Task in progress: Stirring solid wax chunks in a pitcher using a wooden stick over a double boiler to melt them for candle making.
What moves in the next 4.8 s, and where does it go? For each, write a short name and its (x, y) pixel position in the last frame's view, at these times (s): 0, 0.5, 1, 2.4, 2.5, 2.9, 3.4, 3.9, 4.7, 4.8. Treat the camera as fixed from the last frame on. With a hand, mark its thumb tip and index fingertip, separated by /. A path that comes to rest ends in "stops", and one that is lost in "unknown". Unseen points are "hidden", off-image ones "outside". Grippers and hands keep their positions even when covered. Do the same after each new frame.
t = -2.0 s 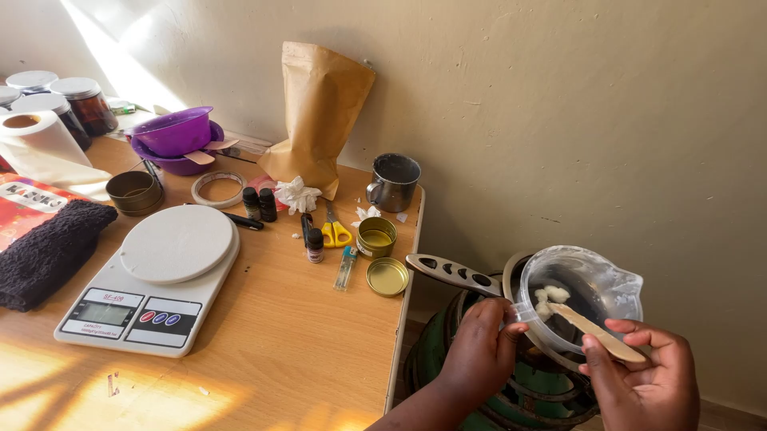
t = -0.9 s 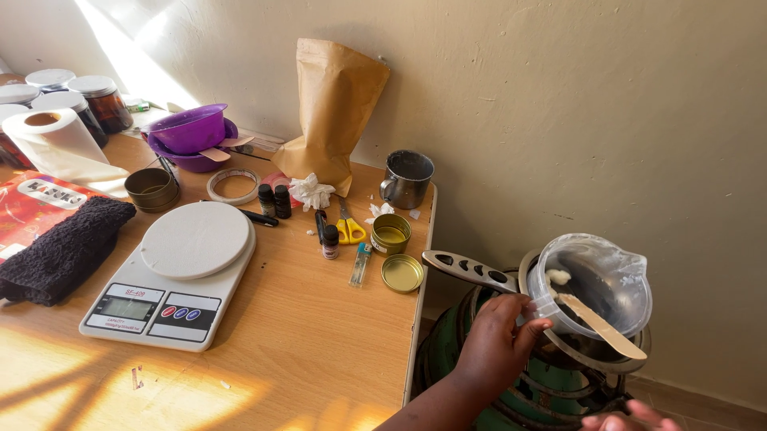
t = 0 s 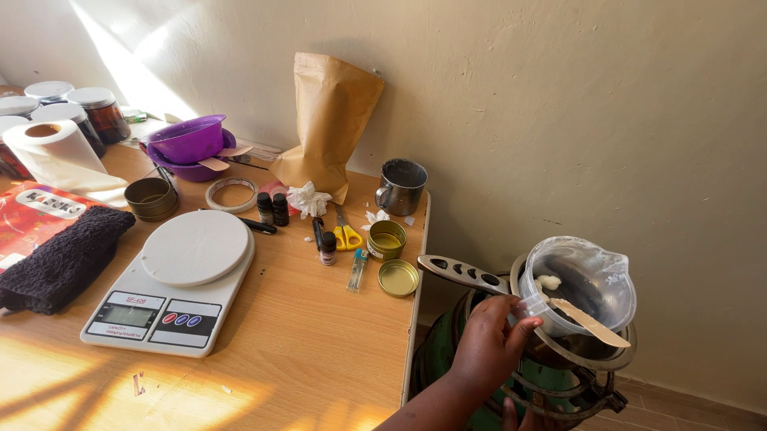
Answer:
clear plastic pitcher: (578, 287) (580, 297) (587, 305) (586, 301) (586, 302) (592, 305) (587, 293) (591, 301) (573, 291) (573, 289)
left hand: (539, 319)/(521, 304) (542, 333)/(523, 310) (546, 343)/(526, 316) (538, 330)/(519, 314) (537, 329)/(518, 314) (518, 321)/(526, 312) (490, 306)/(475, 283) (477, 317)/(466, 307) (481, 323)/(473, 318) (490, 320)/(482, 321)

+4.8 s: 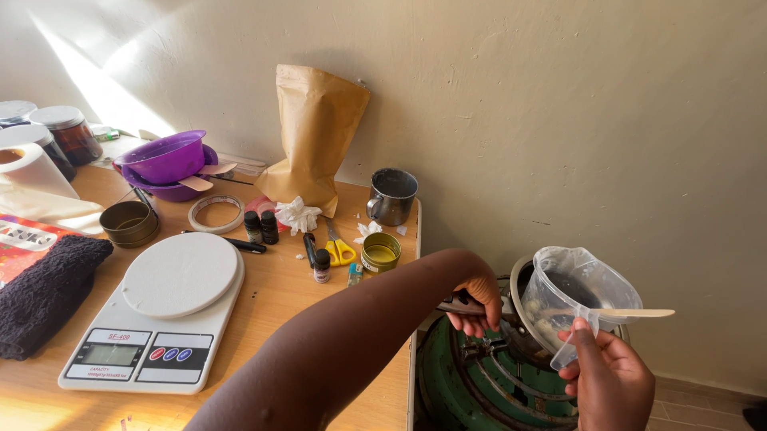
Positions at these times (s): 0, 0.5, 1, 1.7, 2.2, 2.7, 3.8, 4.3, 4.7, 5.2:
clear plastic pitcher: (578, 299) (573, 292) (562, 276) (466, 290) (407, 320) (398, 324) (406, 317) (406, 318) (421, 333) (392, 357)
steel saucepan with long handle: (549, 314) (551, 309) (536, 296) (432, 314) (381, 381) (360, 385) stops
left hand: (493, 332)/(485, 333) (502, 332)/(481, 313) (472, 331)/(459, 318) (347, 376)/(323, 377) outside outside (382, 393)/(340, 376) (441, 381)/(402, 386) (362, 335)/(357, 339) (339, 293)/(319, 336)
right hand: (581, 320)/(567, 337) (566, 322)/(567, 333) (577, 304)/(575, 313) (501, 333)/(494, 341) (452, 368)/(445, 373) (438, 379)/(432, 381) (413, 390)/(418, 381) (415, 403)/(411, 360) (435, 409)/(436, 394) (452, 384)/(491, 417)

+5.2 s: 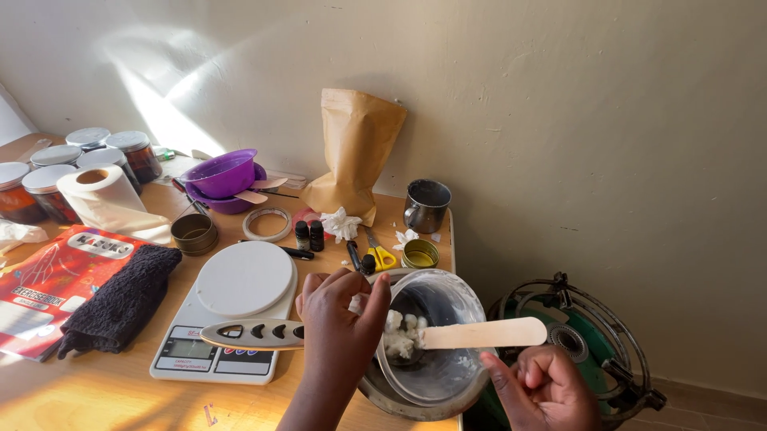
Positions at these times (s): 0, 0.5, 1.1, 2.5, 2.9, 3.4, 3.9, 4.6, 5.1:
wooden stirring stick: (482, 334) (481, 337) (487, 322) (464, 317) (435, 346) (437, 333) (428, 330) (453, 344) (442, 353)
left hand: (385, 280)/(368, 317) (386, 285)/(363, 328) (377, 277)/(352, 313) (369, 289)/(345, 314) (359, 282)/(336, 312) (360, 282)/(339, 312) (363, 281)/(346, 314) (361, 280)/(341, 312) (366, 273)/(343, 313)
right hand: (487, 361)/(525, 388) (499, 350)/(530, 323) (520, 324)/(497, 312) (501, 324)/(484, 311) (464, 338)/(446, 335) (450, 362)/(431, 343) (466, 327)/(447, 314) (478, 354)/(462, 342) (469, 344)/(448, 341)

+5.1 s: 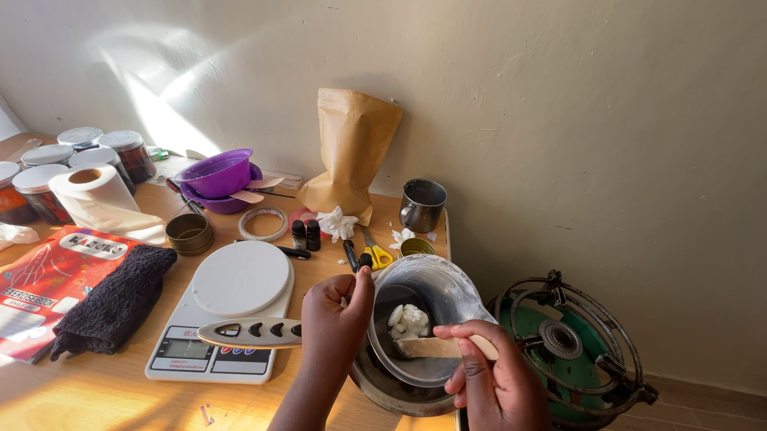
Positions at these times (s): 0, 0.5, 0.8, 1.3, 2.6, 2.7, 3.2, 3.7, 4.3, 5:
wooden stirring stick: (443, 347) (454, 326) (458, 317) (448, 346) (432, 355) (432, 356) (412, 349) (454, 343) (437, 358) (445, 348)
left hand: (366, 271)/(343, 311) (387, 276)/(347, 314) (387, 276)/(349, 314) (390, 278)/(352, 315) (395, 285)/(354, 320) (396, 285)/(354, 319) (396, 285)/(354, 321) (398, 287)/(353, 321) (394, 285)/(356, 321) (391, 283)/(353, 320)
right hand: (469, 341)/(449, 338) (465, 350)/(450, 348) (486, 329)/(468, 331) (474, 346)/(458, 355) (459, 356)/(430, 349) (456, 358)/(427, 351) outside/(410, 393) (491, 344)/(467, 339) (468, 371)/(439, 369) (478, 359)/(455, 359)

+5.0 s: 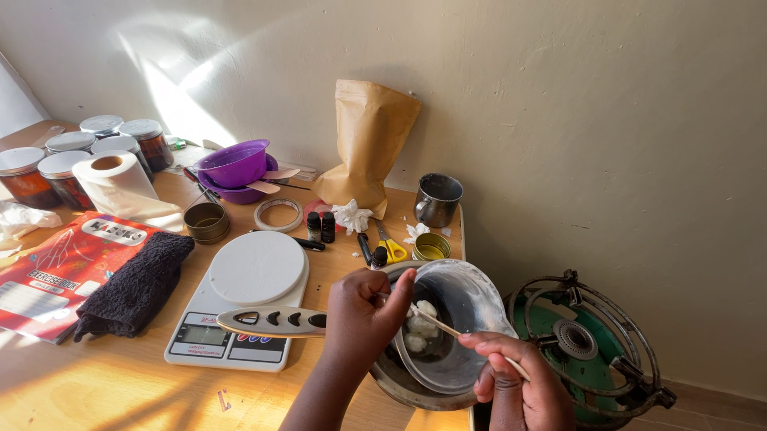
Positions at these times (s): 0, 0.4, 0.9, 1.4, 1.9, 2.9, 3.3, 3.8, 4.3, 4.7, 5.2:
clear plastic pitcher: (451, 326) (451, 326) (450, 321) (451, 320) (448, 326) (448, 328) (450, 326) (448, 327) (442, 312) (438, 312) (435, 319)
wooden stirring stick: (467, 341) (488, 342) (458, 347) (453, 326) (497, 326) (461, 350) (464, 354) (460, 347) (469, 358) (468, 346) (470, 310)
left hand: (412, 275)/(373, 311) (411, 275)/(372, 312) (410, 275)/(370, 309) (410, 272)/(369, 309) (410, 274)/(372, 308) (411, 276)/(371, 312) (410, 275)/(370, 310) (412, 277)/(374, 311) (381, 262)/(363, 304) (376, 264)/(355, 299) (382, 265)/(362, 302)
right hand: (502, 354)/(477, 353) (521, 356)/(497, 352) (489, 347)/(457, 341) (489, 365)/(465, 349) (538, 334)/(515, 324) (495, 361)/(471, 359) (498, 368)/(468, 360) (499, 348)/(472, 342) (504, 348)/(475, 348) (501, 346)/(474, 345) (497, 312)/(467, 304)

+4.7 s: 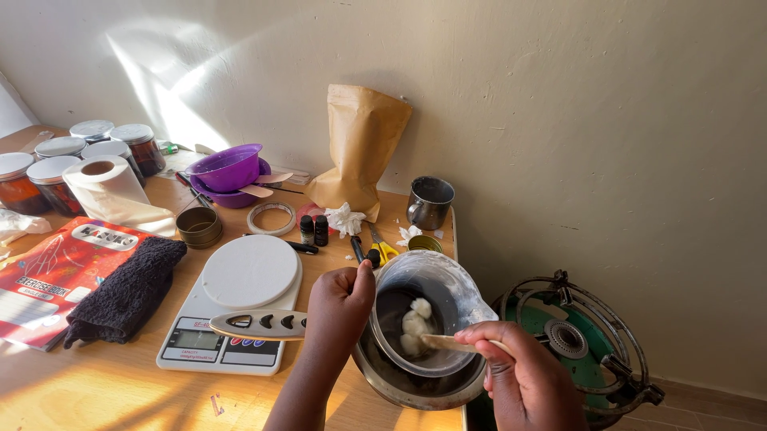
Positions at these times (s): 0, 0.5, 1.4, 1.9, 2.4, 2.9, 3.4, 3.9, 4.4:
clear plastic pitcher: (429, 312) (427, 319) (429, 322) (430, 326) (428, 325) (431, 325) (432, 329) (434, 337) (436, 335)
wooden stirring stick: (458, 345) (459, 309) (431, 310) (467, 309) (426, 340) (473, 324) (467, 321) (517, 269) (541, 258)
left hand: (368, 265)/(347, 300) (373, 267)/(354, 303) (380, 270)/(355, 306) (381, 270)/(363, 308) (379, 269)/(355, 304) (381, 269)/(358, 307) (383, 271)/(360, 309) stops
right hand: (490, 344)/(464, 344) (485, 310)/(457, 303) (454, 345)/(434, 320) (498, 304)/(474, 302) (448, 338)/(439, 333) (496, 317)/(487, 294) (479, 319)/(491, 281) (558, 246)/(541, 251) (595, 225)/(579, 236)

